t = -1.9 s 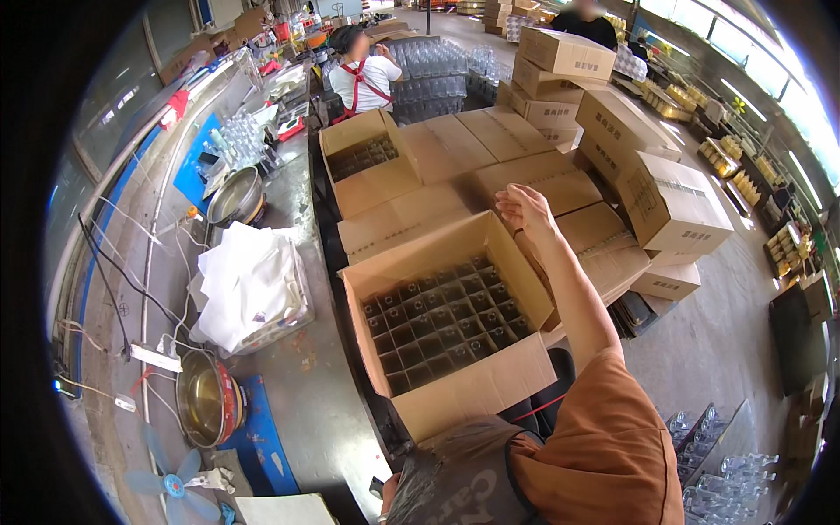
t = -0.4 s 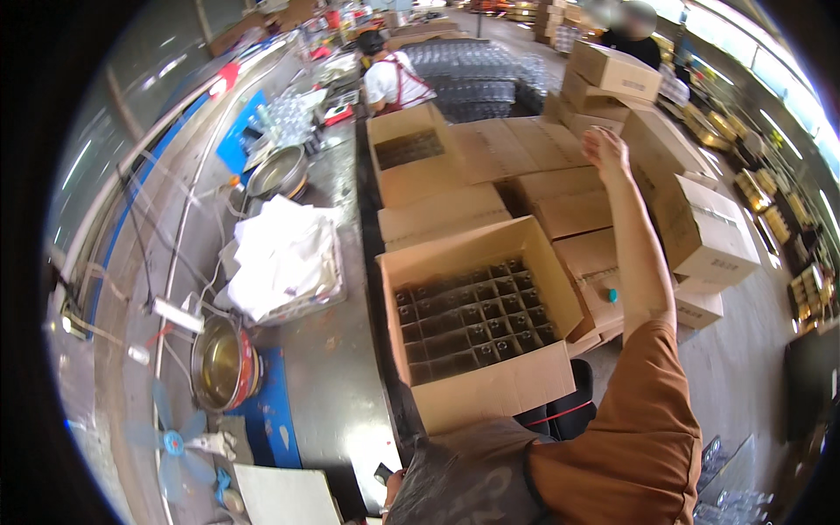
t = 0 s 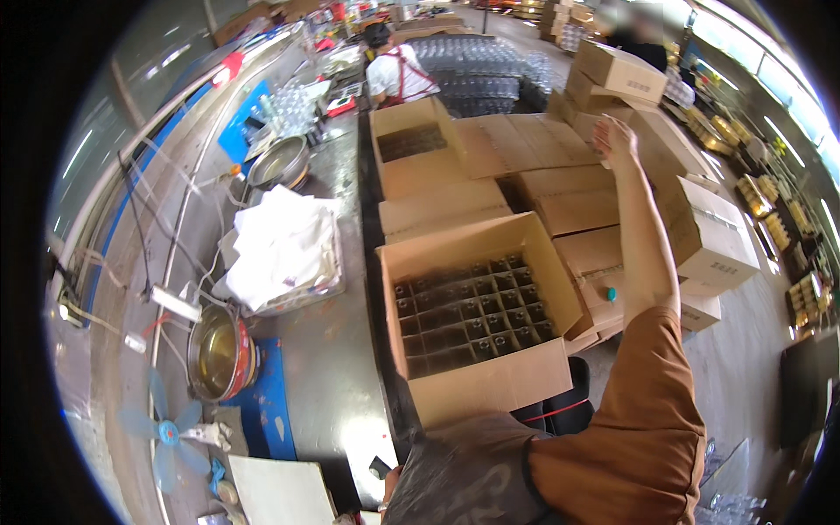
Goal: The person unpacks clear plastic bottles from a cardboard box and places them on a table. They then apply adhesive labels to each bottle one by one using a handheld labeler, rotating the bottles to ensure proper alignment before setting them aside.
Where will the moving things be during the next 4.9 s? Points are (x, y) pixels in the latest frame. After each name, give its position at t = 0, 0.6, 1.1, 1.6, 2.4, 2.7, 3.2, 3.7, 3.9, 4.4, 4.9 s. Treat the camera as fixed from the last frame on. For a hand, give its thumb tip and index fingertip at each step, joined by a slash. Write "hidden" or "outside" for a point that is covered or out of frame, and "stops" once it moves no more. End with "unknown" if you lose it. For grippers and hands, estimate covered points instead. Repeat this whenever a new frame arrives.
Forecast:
left hand: (409, 470)/(406, 466) (408, 465)/(404, 461) (411, 465)/(406, 461) (415, 466)/(410, 462) (419, 482)/(412, 477) (416, 481)/(408, 475) (424, 451)/(416, 442) (450, 410)/(440, 398) (459, 403)/(451, 391) (468, 388)/(461, 375) (483, 385)/(478, 369)
right hand: (601, 115)/(599, 117) (633, 99)/(632, 101) (643, 99)/(641, 103) (656, 109)/(652, 111) (652, 108)/(649, 110) (625, 122)/(623, 129) (685, 155)/(681, 160) (719, 195)/(714, 198) (726, 203)/(721, 206) (748, 238)/(744, 244) (794, 279)/(797, 295)

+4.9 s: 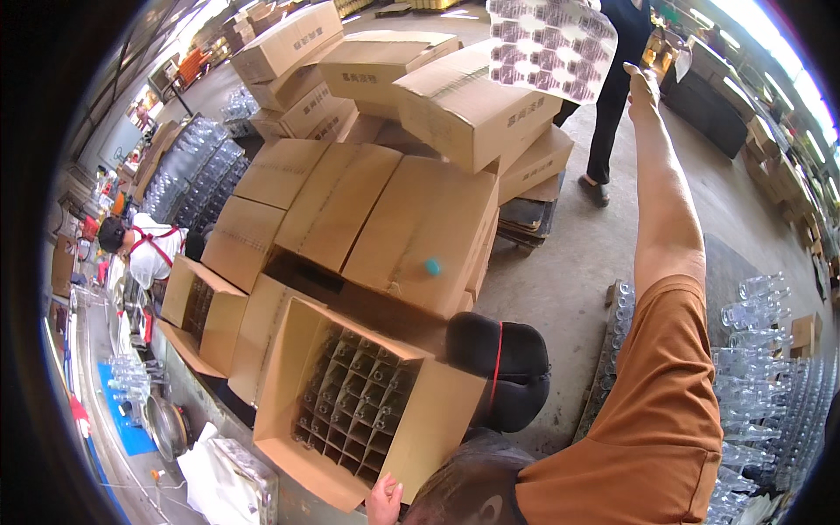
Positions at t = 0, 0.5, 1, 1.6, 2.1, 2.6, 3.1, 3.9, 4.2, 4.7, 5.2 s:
white sheet of purple labels: (551, 47) (579, 87) (336, 209) outside outside outside outside outside stops
left hand: (399, 486)/(386, 474) (407, 489)/(392, 477) (396, 512)/(387, 500) outside outside outside outside outside (401, 518)/(387, 513) (397, 420)/(389, 410) (321, 440)/(314, 432)
right hand: (621, 63)/(640, 72) (614, 101)/(608, 95) (345, 203)/(344, 213) outside outside outside outside (437, 499)/(441, 492) (405, 382)/(396, 369) (409, 381)/(398, 375) (362, 395)/(352, 389)

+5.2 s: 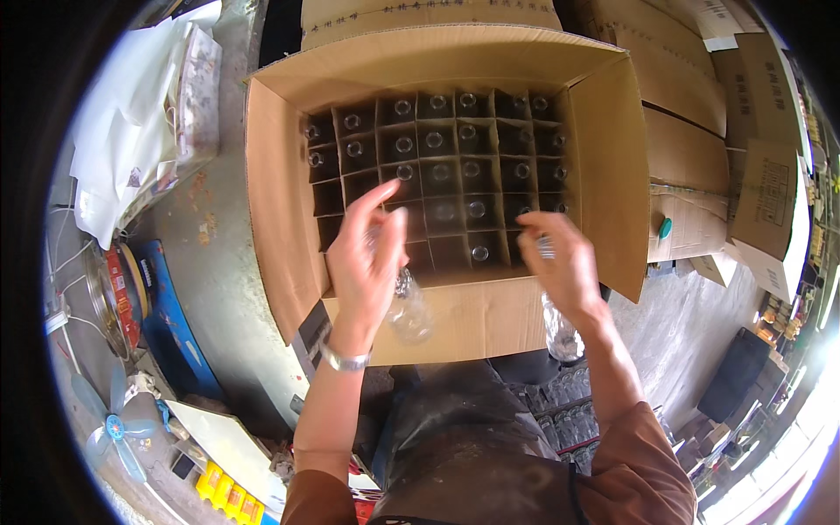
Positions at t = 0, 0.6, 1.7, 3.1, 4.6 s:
bunch of clear bottles: (404, 304) (408, 265) (457, 292) (210, 381) (195, 389)
bunch of clear bottles: (560, 319) (565, 300) (514, 288) (184, 317) (189, 321)
left hand: (397, 216)/(394, 185) (434, 232)/(439, 217) (484, 231)/(469, 227) (172, 376)/(173, 376) (177, 380)/(172, 383)
right hand: (529, 238)/(526, 214) (492, 271)/(493, 260) (513, 237)/(514, 221) (150, 347)/(140, 333) (171, 362)/(149, 356)

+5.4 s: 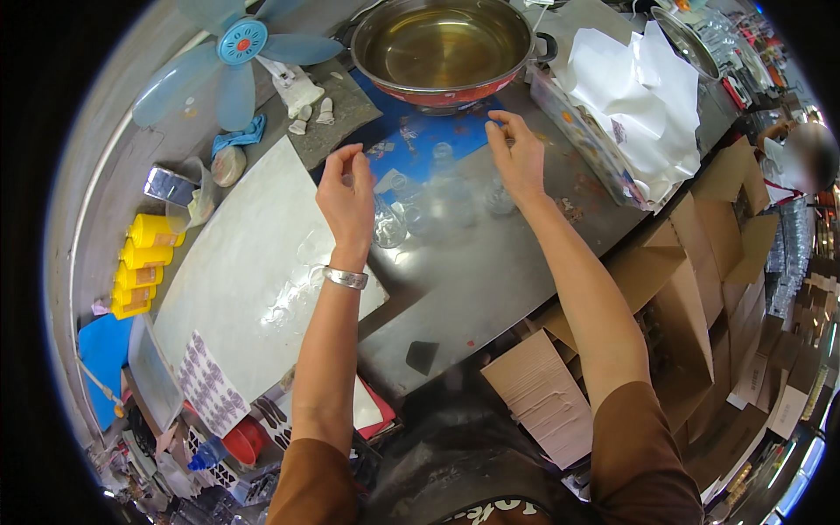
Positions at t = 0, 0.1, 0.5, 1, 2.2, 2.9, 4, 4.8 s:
bunch of clear bottles: hidden hidden hidden hidden (633, 336) (599, 340) (608, 372) (457, 367)
bunch of clear bottles: hidden hidden hidden hidden (585, 439) (620, 420) (649, 412) (597, 296)
left hand: (361, 155)/(360, 148) (367, 165)/(367, 157) (369, 178)/(361, 171) (564, 368)/(569, 342) (631, 325)/(646, 315) (617, 344)/(621, 339) (628, 373)/(628, 362) (498, 321)/(484, 314)
right hand: (486, 127)/(491, 116) (481, 128)/(485, 118) (473, 137)/(490, 122) (630, 379)/(643, 372) (614, 405)/(625, 402) (640, 395)/(642, 387) (652, 416)/(657, 413) (600, 286)/(608, 258)

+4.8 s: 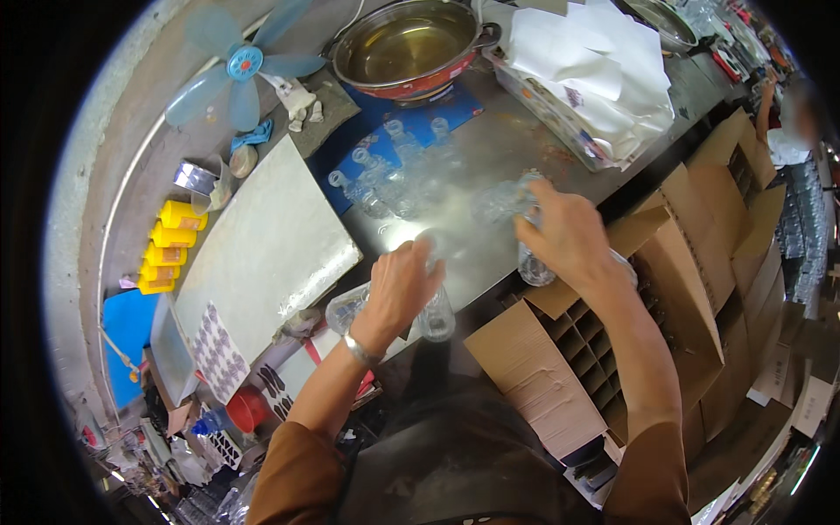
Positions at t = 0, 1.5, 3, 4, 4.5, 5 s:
bunch of clear bottles: (400, 304) (414, 237) (399, 228) (392, 228) stops
bunch of clear bottles: (528, 230) (463, 212) stops
left hand: (439, 263)/(424, 256) (425, 226)/(413, 210) (404, 220)/(396, 208) (341, 215)/(333, 191) (619, 299)/(631, 287) (654, 298)/(661, 287)
right hand: (527, 218)/(533, 192) (449, 186)/(458, 173) (424, 201)/(409, 184) (625, 356)/(635, 348) (641, 342)/(651, 339) (676, 341)/(683, 336)

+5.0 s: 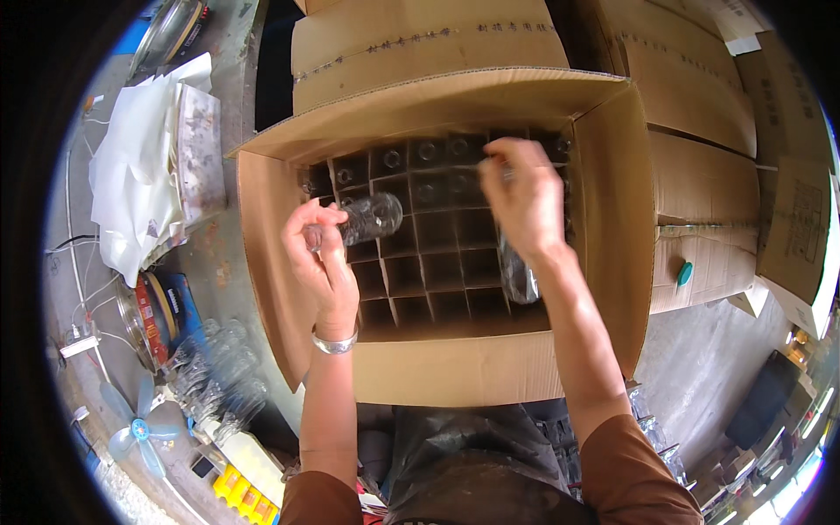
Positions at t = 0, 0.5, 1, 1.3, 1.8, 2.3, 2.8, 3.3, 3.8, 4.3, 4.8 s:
bunch of clear bottles: (360, 220) (397, 255) (393, 258) (419, 242) (422, 192) (259, 446) (248, 463) (257, 434) (248, 452) (262, 454) (260, 437)
bunch of clear bottles: (517, 260) (513, 240) (506, 245) (508, 234) (506, 192) (274, 345) (219, 413) (249, 378) (231, 354) (220, 364) (228, 379)
left hand: (346, 218)/(334, 196) (428, 198)/(424, 182) (399, 210)/(395, 173) (437, 180)/(430, 153) (424, 192)/(410, 171) (282, 478)/(251, 459) (254, 469)/(242, 460) (254, 429)/(239, 418) (246, 451)/(239, 448) (252, 448)/(238, 444) (262, 438)/(248, 434)
right hand: (497, 167)/(501, 146) (470, 189)/(469, 168) (458, 192)/(461, 158) (460, 182)/(465, 166) (520, 187)/(530, 159) (247, 418)/(196, 387) (200, 431)/(191, 421) (235, 411)/(232, 403) (216, 380)/(210, 372) (191, 366)/(187, 356) (195, 346)/(193, 336)

